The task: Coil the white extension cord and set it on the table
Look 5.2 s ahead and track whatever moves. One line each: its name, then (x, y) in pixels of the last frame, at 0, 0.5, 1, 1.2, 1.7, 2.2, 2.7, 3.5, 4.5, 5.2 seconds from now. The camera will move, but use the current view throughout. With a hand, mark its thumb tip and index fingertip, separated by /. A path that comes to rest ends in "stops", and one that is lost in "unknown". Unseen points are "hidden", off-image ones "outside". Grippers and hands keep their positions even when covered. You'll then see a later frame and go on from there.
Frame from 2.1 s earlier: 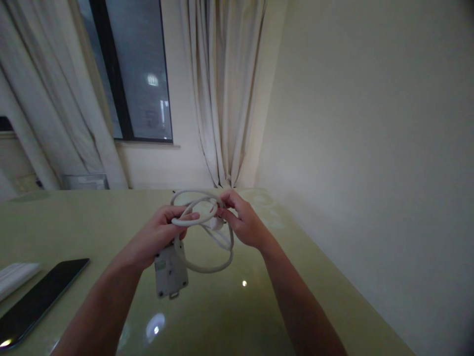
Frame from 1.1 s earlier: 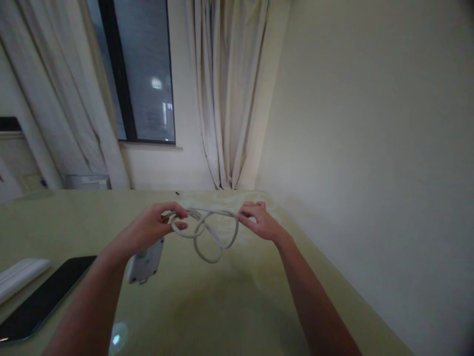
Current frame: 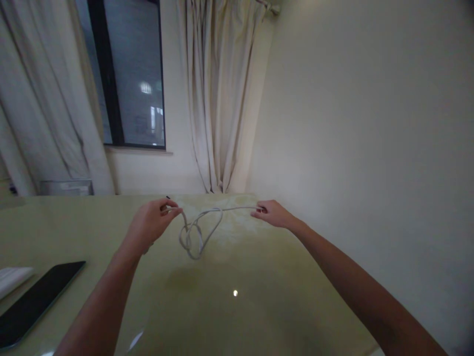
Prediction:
white extension cord with power strip: (199, 229) (196, 235) (196, 215) (200, 215) (207, 211) (192, 215) (207, 219) (188, 220) (188, 202) (198, 228)
left hand: (184, 209)/(178, 212) (191, 204)/(193, 201) (131, 207)/(123, 196) (154, 200)/(153, 195) (190, 200)/(187, 197) (180, 192)/(181, 193) (197, 204)/(195, 214) (161, 177)/(161, 204) (142, 205)/(146, 195) (179, 225)/(178, 221)
right hand: (252, 213)/(259, 217) (216, 205)/(219, 217) (251, 202)/(254, 209) (249, 192)/(253, 202) (231, 182)/(221, 186) (211, 195)/(205, 204) (234, 180)/(227, 197) (201, 212)/(209, 200) (240, 194)/(240, 201) (220, 208)/(217, 213)

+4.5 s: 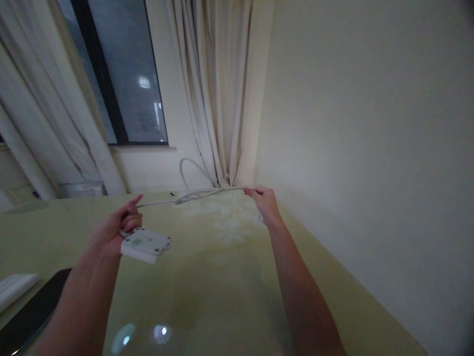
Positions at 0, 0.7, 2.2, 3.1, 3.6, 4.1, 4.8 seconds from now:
white extension cord with power strip: (187, 200) (202, 226) (170, 232) (154, 238) stops
left hand: (137, 206)/(140, 195) (182, 223)/(181, 219) (199, 240)/(188, 240) (235, 253)/(227, 263) (238, 256)/(227, 268) (237, 254)/(228, 265) (208, 228)/(209, 227)
right hand: (245, 188)/(245, 195) (225, 203)/(222, 209) (200, 234)/(197, 226) unknown

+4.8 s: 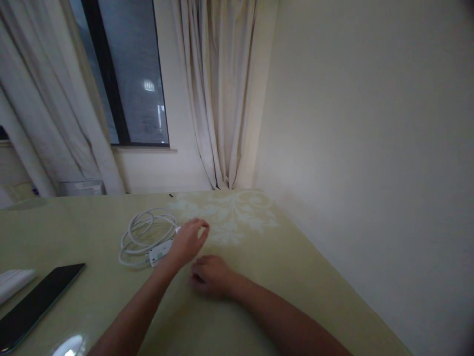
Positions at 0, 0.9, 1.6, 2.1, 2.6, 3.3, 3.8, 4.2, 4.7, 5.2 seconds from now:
white extension cord with power strip: (150, 238) (164, 234) (187, 226) (187, 229) (195, 232) (184, 227) (182, 229) (194, 234) (184, 233) (199, 228)
left hand: (205, 230)/(206, 230) (151, 224)/(147, 222) (178, 210)/(174, 208) (178, 205)/(174, 190) (196, 211)/(190, 197) (167, 189)/(167, 198) (182, 198)/(174, 203) (206, 209)/(204, 195) (186, 202)/(182, 196) (212, 219)/(200, 197)
right hand: (189, 285)/(193, 279) (196, 248)/(202, 255) (211, 215)/(213, 219) (211, 203)/(213, 212) (220, 201)/(210, 197) (202, 218)/(208, 202) (206, 208)/(210, 204) (210, 202)/(212, 195) (186, 246)/(188, 218) (217, 197)/(217, 200)

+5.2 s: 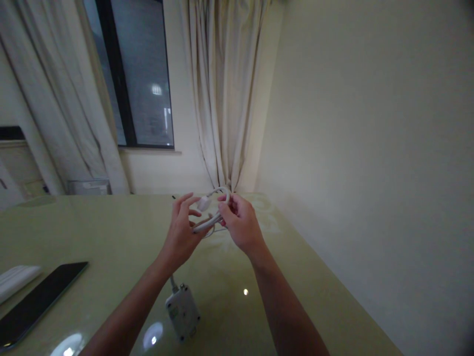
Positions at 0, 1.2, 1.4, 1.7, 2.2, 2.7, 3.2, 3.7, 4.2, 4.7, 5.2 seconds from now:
white extension cord with power strip: (199, 231) (208, 242) (207, 240) (206, 241) (204, 236) (201, 239) (199, 256) (208, 250) (206, 248) (206, 251) (204, 257)
left hand: (212, 222)/(202, 200) (201, 218)/(199, 213) (199, 222)/(199, 209) (197, 213)/(196, 220) (191, 210)/(191, 211) (195, 210)/(191, 205) (197, 215)/(200, 214) (201, 215)/(193, 231) (199, 212)/(194, 232) (204, 211)/(205, 215) (214, 219)/(213, 225)
right hand: (218, 201)/(218, 203) (266, 181)/(267, 180) (266, 180)/(268, 183) (274, 180)/(282, 187) (313, 183)/(312, 182) (247, 186)/(244, 189) (275, 182)/(273, 186) (244, 188)/(242, 195) (236, 190)/(233, 198) (244, 186)/(240, 194) (209, 205)/(212, 221)

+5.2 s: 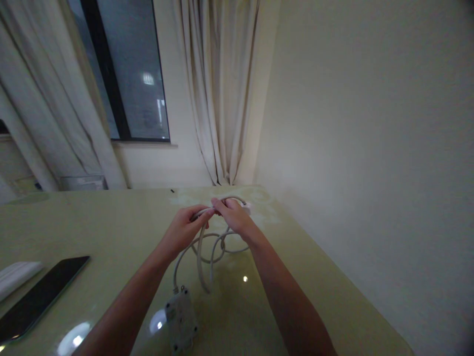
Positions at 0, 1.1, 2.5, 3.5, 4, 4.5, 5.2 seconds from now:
white extension cord with power strip: (207, 247) (203, 235) (212, 211) (217, 207) (229, 190) (210, 204) (212, 228)
left hand: (216, 211)/(215, 217) (168, 210)/(170, 212) (188, 194)/(196, 196) (201, 226)/(192, 215) (179, 209)/(179, 196) (161, 189)/(157, 178) (176, 204)/(192, 212)
right hand: (211, 197)/(213, 213) (267, 169)/(260, 164) (272, 170)/(264, 165) (239, 173)/(237, 186) (258, 169)/(254, 181) (232, 179)/(230, 193) (239, 172)/(238, 188)

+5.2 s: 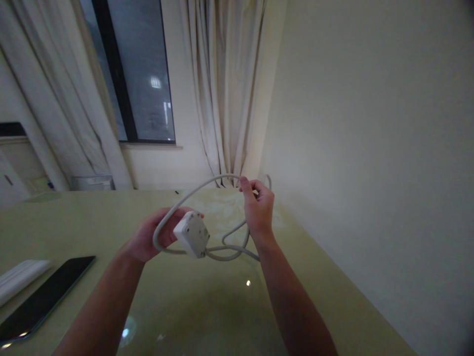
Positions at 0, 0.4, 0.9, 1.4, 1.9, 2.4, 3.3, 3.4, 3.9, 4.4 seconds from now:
white extension cord with power strip: (215, 233) (230, 231) (241, 228) (229, 222) (204, 242) (197, 240) (184, 228) (185, 227) (193, 230) (188, 229)
left hand: (179, 208)/(195, 216) (172, 201)/(191, 204) (226, 243)/(225, 243) (212, 214)/(212, 210) (192, 205)/(190, 204) (189, 207)/(190, 209) (162, 188)/(162, 188) (166, 188)/(167, 188) (170, 189)/(176, 188) (187, 196)/(189, 186)
right hand: (243, 176)/(242, 192) (289, 170)/(279, 188) (287, 172)/(277, 189) (265, 171)/(259, 181) (235, 192)/(241, 185) (233, 193)/(237, 186) (236, 211)/(243, 215) (227, 213)/(236, 219) (222, 213)/(229, 224) (187, 244)/(193, 228)

